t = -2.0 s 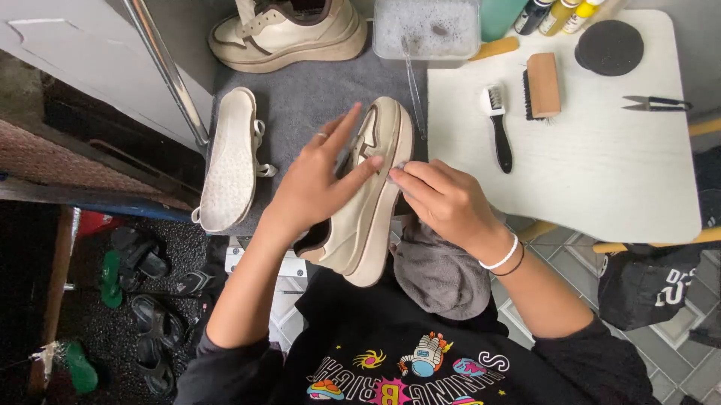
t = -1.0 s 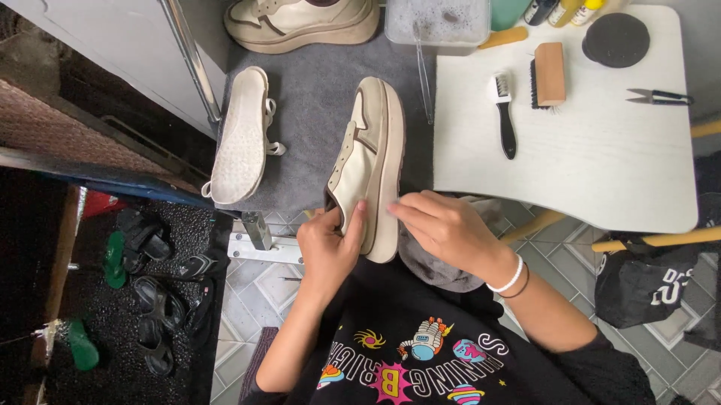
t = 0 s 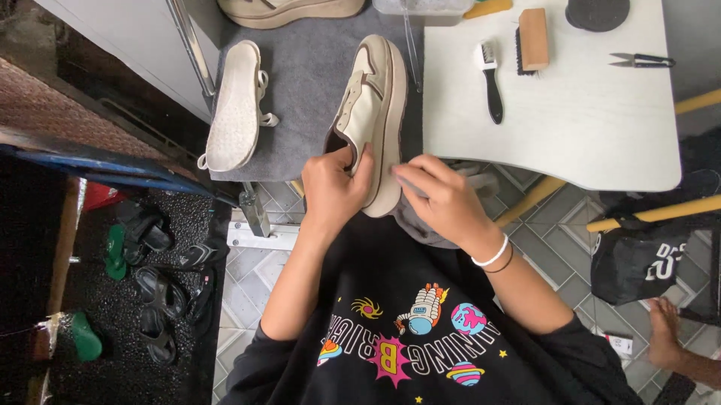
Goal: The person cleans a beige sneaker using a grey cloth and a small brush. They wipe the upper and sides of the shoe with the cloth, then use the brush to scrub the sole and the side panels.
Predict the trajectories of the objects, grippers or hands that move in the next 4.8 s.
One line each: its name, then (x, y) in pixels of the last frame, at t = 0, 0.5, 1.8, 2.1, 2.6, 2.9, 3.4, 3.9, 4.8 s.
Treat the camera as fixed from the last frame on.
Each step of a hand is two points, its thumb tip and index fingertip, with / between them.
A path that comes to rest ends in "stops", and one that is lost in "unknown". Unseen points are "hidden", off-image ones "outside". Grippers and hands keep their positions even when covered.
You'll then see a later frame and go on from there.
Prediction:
beige platform sneaker: (370, 124) (369, 114) (357, 135) (351, 129) (379, 102) (379, 96) (383, 98) (371, 103) (363, 111)
grey cloth: (426, 223) (441, 199) (451, 183) (443, 185) (424, 170) (418, 156) (419, 153) (436, 166) (416, 178)
left hand: (362, 148)/(350, 188) (346, 107)/(339, 141) (327, 169)/(331, 196) (320, 153)/(320, 192) (364, 101)/(356, 130) (364, 91)/(359, 118) (370, 93)/(361, 119) (349, 97)/(344, 119) (340, 105)/(333, 132)
right hand: (400, 176)/(393, 174) (442, 161)/(438, 158) (521, 137)/(509, 146) (463, 177)/(485, 154) (404, 168)/(430, 136) (383, 172)/(423, 133) (387, 172)/(412, 163) (468, 133)/(479, 135) (403, 122)/(406, 122)

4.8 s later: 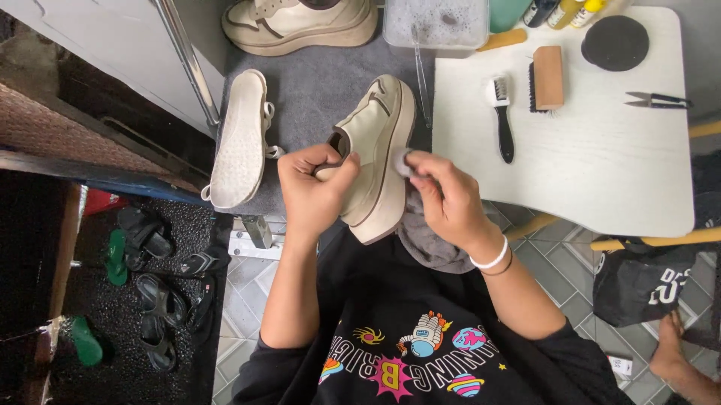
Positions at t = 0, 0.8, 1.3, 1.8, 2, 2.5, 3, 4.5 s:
beige platform sneaker: (373, 160) (362, 163) (372, 170) (371, 173) (368, 174) (373, 176) stops
grey cloth: (426, 231) (421, 220) (431, 216) (433, 210) (431, 212) (436, 208) (435, 215) (434, 214)
left hand: (349, 153)/(341, 181) (330, 162)/(315, 188) (344, 164)/(322, 191) (346, 171)/(324, 193) (344, 171)/(323, 193) (353, 173)/(329, 197) stops
right hand: (414, 173)/(418, 173) (446, 200)/(446, 200) (440, 140)/(445, 139) (446, 123)/(449, 125) (438, 134)/(441, 136) (443, 118)/(443, 117) (432, 138)/(431, 139) (435, 148)/(433, 149)

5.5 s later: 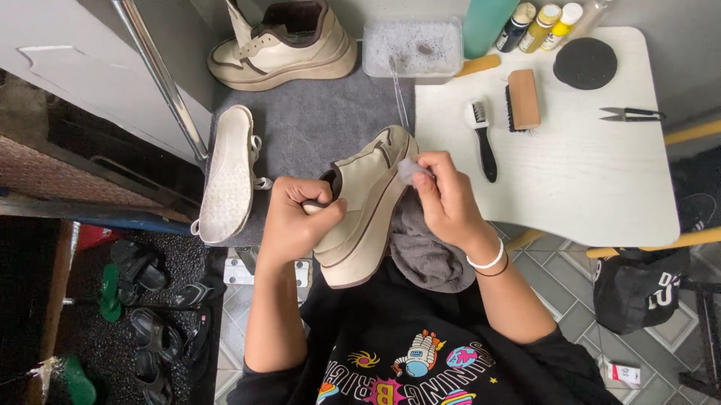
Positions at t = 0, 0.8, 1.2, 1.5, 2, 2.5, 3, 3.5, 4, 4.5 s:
grey cloth: (424, 242) (418, 249) (425, 225) (418, 239) (431, 217) (419, 231) (421, 236) (423, 231) (429, 220) (420, 236)
right hand: (426, 173)/(419, 177) (411, 185)/(408, 184) (458, 164)/(452, 163) (425, 156)/(422, 158) (484, 136)/(477, 135) (435, 147)/(432, 149) (428, 176)/(426, 178) (435, 146)/(433, 148) (470, 155)/(464, 154) (435, 159)/(433, 159)

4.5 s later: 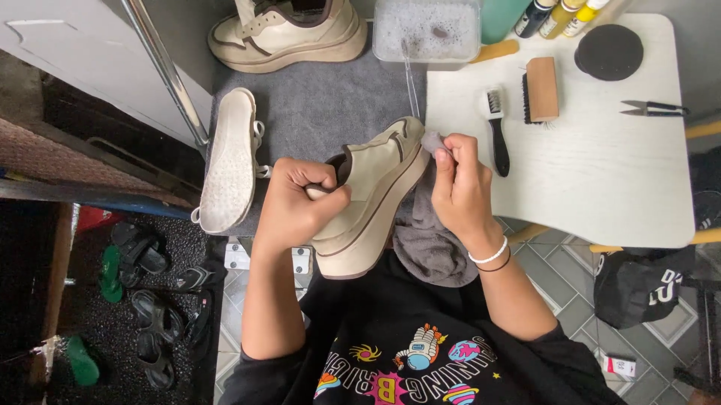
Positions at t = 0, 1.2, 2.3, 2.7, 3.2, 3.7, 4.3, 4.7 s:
grey cloth: (428, 231) (430, 240) (425, 249) (434, 232) (428, 242) (430, 231) (427, 241) (431, 226)
left hand: (344, 188)/(319, 210) (344, 188)/(318, 208) (342, 194)/(307, 208) (343, 197)/(310, 212) (346, 191)/(316, 208) (338, 191)/(306, 207) stops
right hand: (448, 151)/(445, 151) (434, 172)/(432, 171) (430, 186)/(424, 186) (446, 134)/(443, 133) (431, 177)/(429, 175) (443, 148)/(441, 147) (440, 186)/(435, 186) (452, 147)/(449, 149)

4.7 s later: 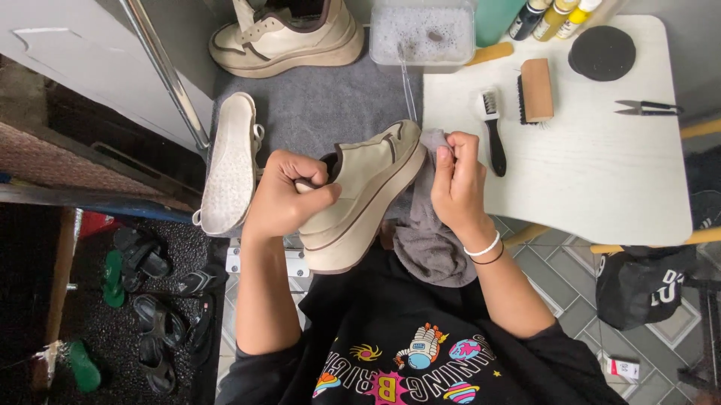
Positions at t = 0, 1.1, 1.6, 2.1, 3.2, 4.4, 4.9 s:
grey cloth: (429, 225) (426, 231) (424, 241) (431, 234) (428, 235) (421, 241) (431, 231)
right hand: (449, 147)/(446, 150) (442, 149)/(441, 150) (427, 185)/(424, 184) (436, 149)/(434, 148) (436, 152)/(434, 150) (424, 172)/(421, 169) (440, 149)/(437, 147)

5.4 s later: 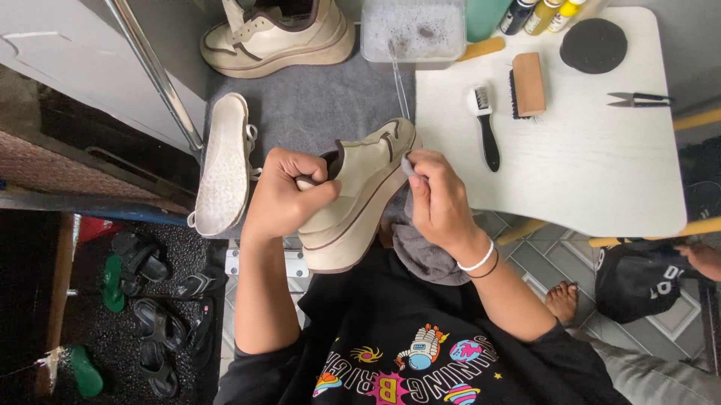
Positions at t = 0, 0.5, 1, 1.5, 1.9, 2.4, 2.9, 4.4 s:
grey cloth: (417, 242) (417, 233) (415, 242) (422, 231) (409, 246) (417, 229) (396, 238) (396, 240)
right hand: (415, 173)/(412, 171) (425, 150)/(422, 148) (412, 174)/(407, 177) (429, 135)/(424, 134) (406, 183)/(404, 180) (430, 133)/(425, 132) (391, 203)/(387, 203) (400, 195)/(398, 193)

